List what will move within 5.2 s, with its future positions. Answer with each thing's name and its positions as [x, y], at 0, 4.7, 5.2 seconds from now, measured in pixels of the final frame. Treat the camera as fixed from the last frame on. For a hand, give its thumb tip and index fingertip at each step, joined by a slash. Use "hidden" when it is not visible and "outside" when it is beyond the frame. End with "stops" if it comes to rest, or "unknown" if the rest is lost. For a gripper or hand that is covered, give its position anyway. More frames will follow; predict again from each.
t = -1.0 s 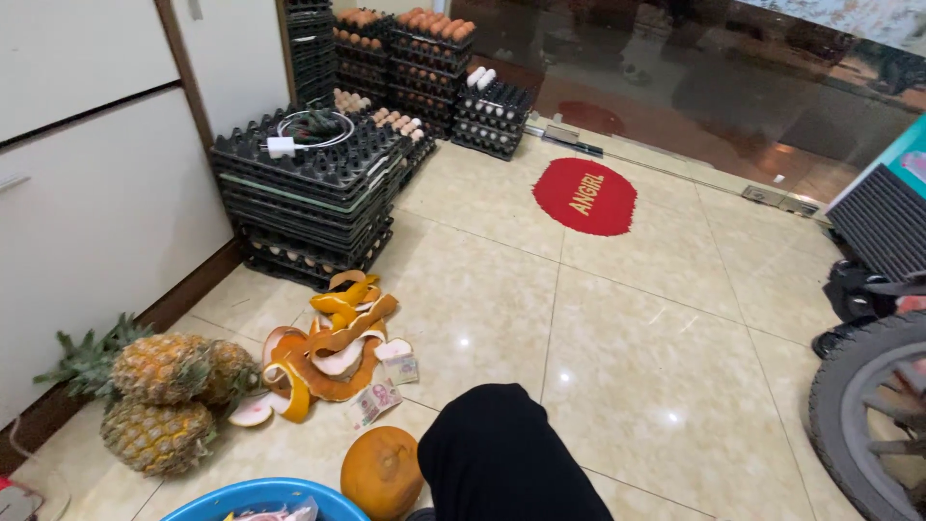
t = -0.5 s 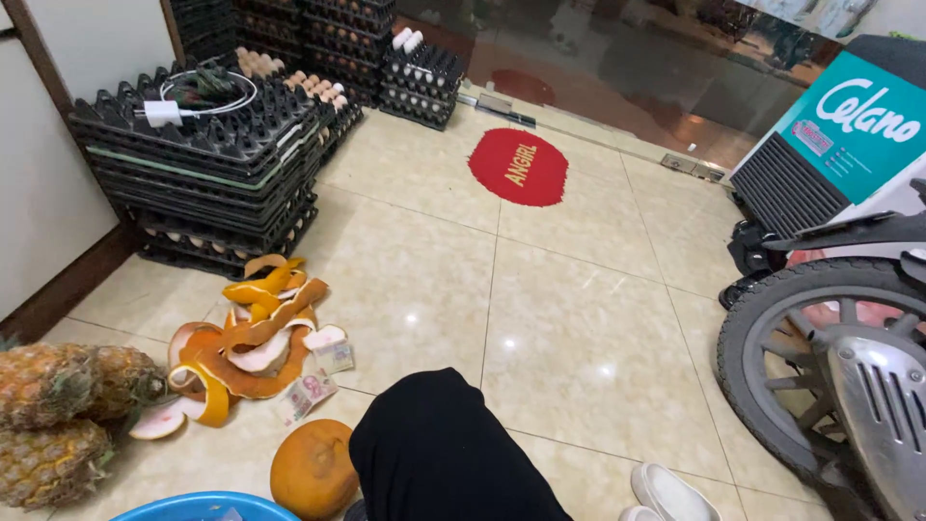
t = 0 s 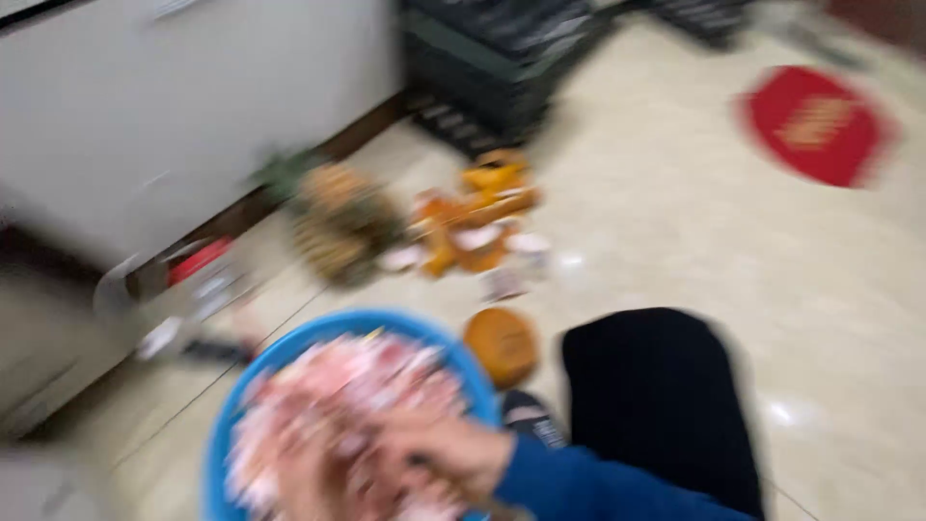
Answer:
pink pomelo segment: hidden [356, 423] [335, 437]
dark knife with brown handle: hidden [405, 417] [338, 402]
left hand: [327, 429]/[304, 407] [374, 437]/[358, 407] [360, 451]/[333, 418]
right hand: [388, 449]/[364, 442] [431, 452]/[407, 398] [367, 430]/[361, 420]

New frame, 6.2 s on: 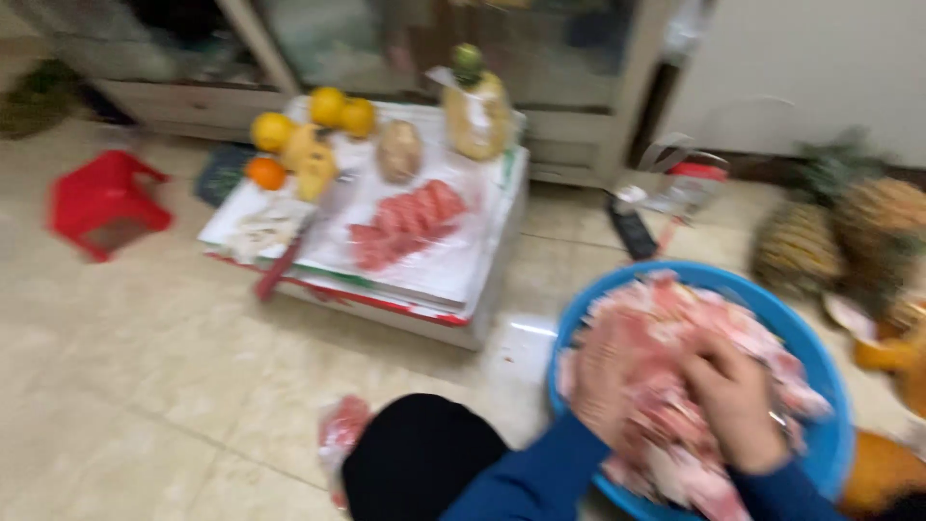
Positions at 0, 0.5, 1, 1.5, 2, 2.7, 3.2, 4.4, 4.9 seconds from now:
pink pomelo segment: [641, 342] [588, 325] [576, 336] [576, 342] [609, 362] [591, 333] [627, 342] [625, 349] hidden
left hand: [633, 345]/[647, 327] [578, 325]/[577, 297] [552, 325]/[563, 299] [559, 321]/[564, 308] [596, 327]/[613, 328] [599, 330]/[588, 306] [611, 341]/[603, 310] [607, 377]/[613, 351] unknown
right hand: [686, 363]/[679, 364] [609, 363]/[611, 368] [622, 367]/[621, 366] [599, 378]/[600, 381] [682, 313]/[681, 314] [623, 367]/[617, 324] [671, 341]/[668, 324] [685, 357]/[695, 340] unknown

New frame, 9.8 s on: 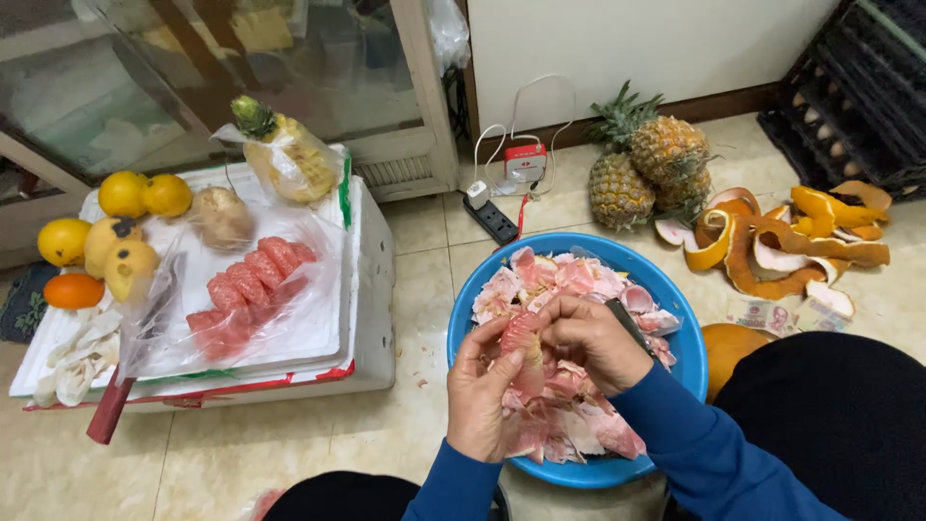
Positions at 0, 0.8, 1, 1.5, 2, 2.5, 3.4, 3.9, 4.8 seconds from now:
pink pomelo segment: [524, 349] [514, 352] [512, 352] [510, 348] [507, 347] [503, 345] [486, 348] [485, 343] [472, 330]
dark knife with brown handle: [634, 330] [634, 330] [634, 330] [634, 330] [634, 330] [634, 330] [630, 333] [636, 332] [505, 401]
left hand: [520, 357]/[505, 320] [504, 357]/[496, 321] [504, 356]/[494, 322] [503, 353]/[491, 320] [504, 355]/[491, 321] [500, 349]/[486, 319] [456, 320]/[479, 303] [449, 311]/[474, 297] [429, 309]/[457, 299]
right hand: [549, 333]/[541, 325] [543, 342]/[535, 326] [537, 340]/[532, 327] [539, 346]/[531, 333] [532, 345]/[531, 336] [529, 358]/[525, 341] [633, 361]/[638, 315] [641, 371]/[650, 309] [551, 436]/[544, 371]

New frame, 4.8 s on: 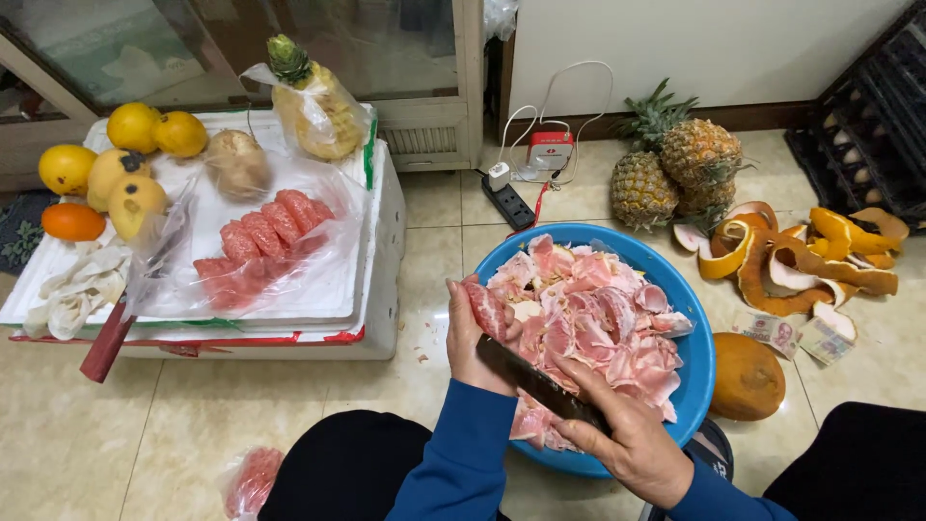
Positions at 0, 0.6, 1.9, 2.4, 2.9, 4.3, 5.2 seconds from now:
pink pomelo segment: [488, 311] [484, 308] [528, 328] [526, 312] [546, 357] [556, 376] [554, 361]
dark knife with brown handle: [544, 388] [539, 374] [666, 355] [583, 381] [591, 353] [571, 351] [590, 365]
left hand: [447, 286]/[474, 277] [446, 292]/[470, 290] [499, 290]/[526, 281] [497, 290]/[524, 275] [527, 305]/[549, 299] [545, 323]/[562, 318] [539, 311]/[558, 309]
right hand: [562, 424]/[557, 359] [554, 417]/[555, 355] [659, 341]/[637, 304] [599, 430]/[591, 344] [592, 407]/[592, 332] [577, 408]/[574, 339] [616, 420]/[600, 327]

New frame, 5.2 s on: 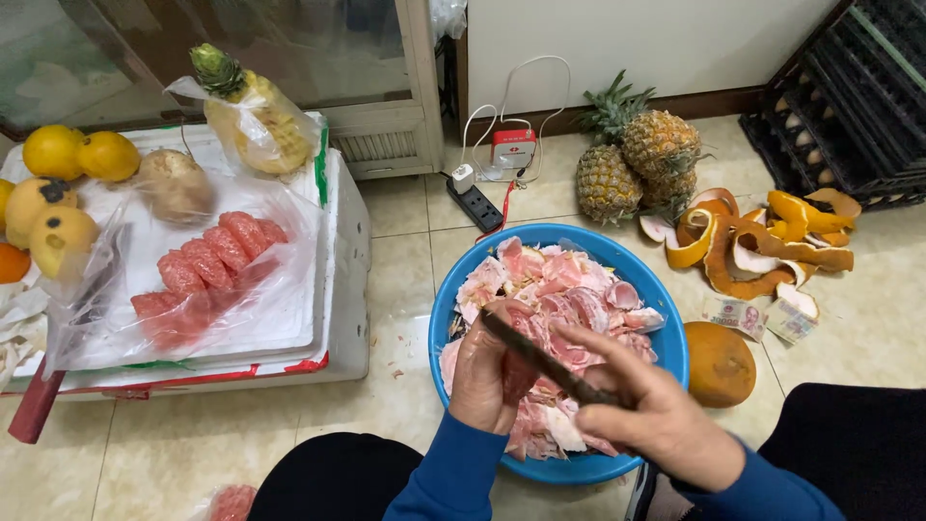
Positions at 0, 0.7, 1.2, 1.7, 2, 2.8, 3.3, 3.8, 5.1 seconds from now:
pink pomelo segment: [518, 365] [526, 378] [527, 376] [501, 341] [491, 332] [492, 347] [497, 347] [455, 344] hidden
dark knife with brown handle: [551, 368] [535, 353] [535, 355] [621, 329] [507, 390] [592, 344] [581, 386] [581, 386] hidden
clear plastic bag with row of pomelo segments: [207, 276] [207, 276] [207, 276] [207, 276] [207, 276] [207, 276] [207, 276] [207, 276] [249, 271]
left hand: [499, 316]/[518, 311] [510, 329]/[524, 317] [513, 333]/[527, 317] [477, 307]/[498, 301] [462, 311]/[488, 295] [464, 310]/[491, 306] [461, 317]/[474, 299] [394, 331]/[413, 297] [413, 391]/[433, 375]
right hand: [583, 418]/[560, 325] [551, 406]/[547, 325] [561, 409]/[548, 344] [635, 373]/[609, 307] [528, 447]/[516, 361] [587, 341]/[567, 296] [583, 349]/[578, 344] [489, 335]/[475, 286] [182, 299]/[190, 288]

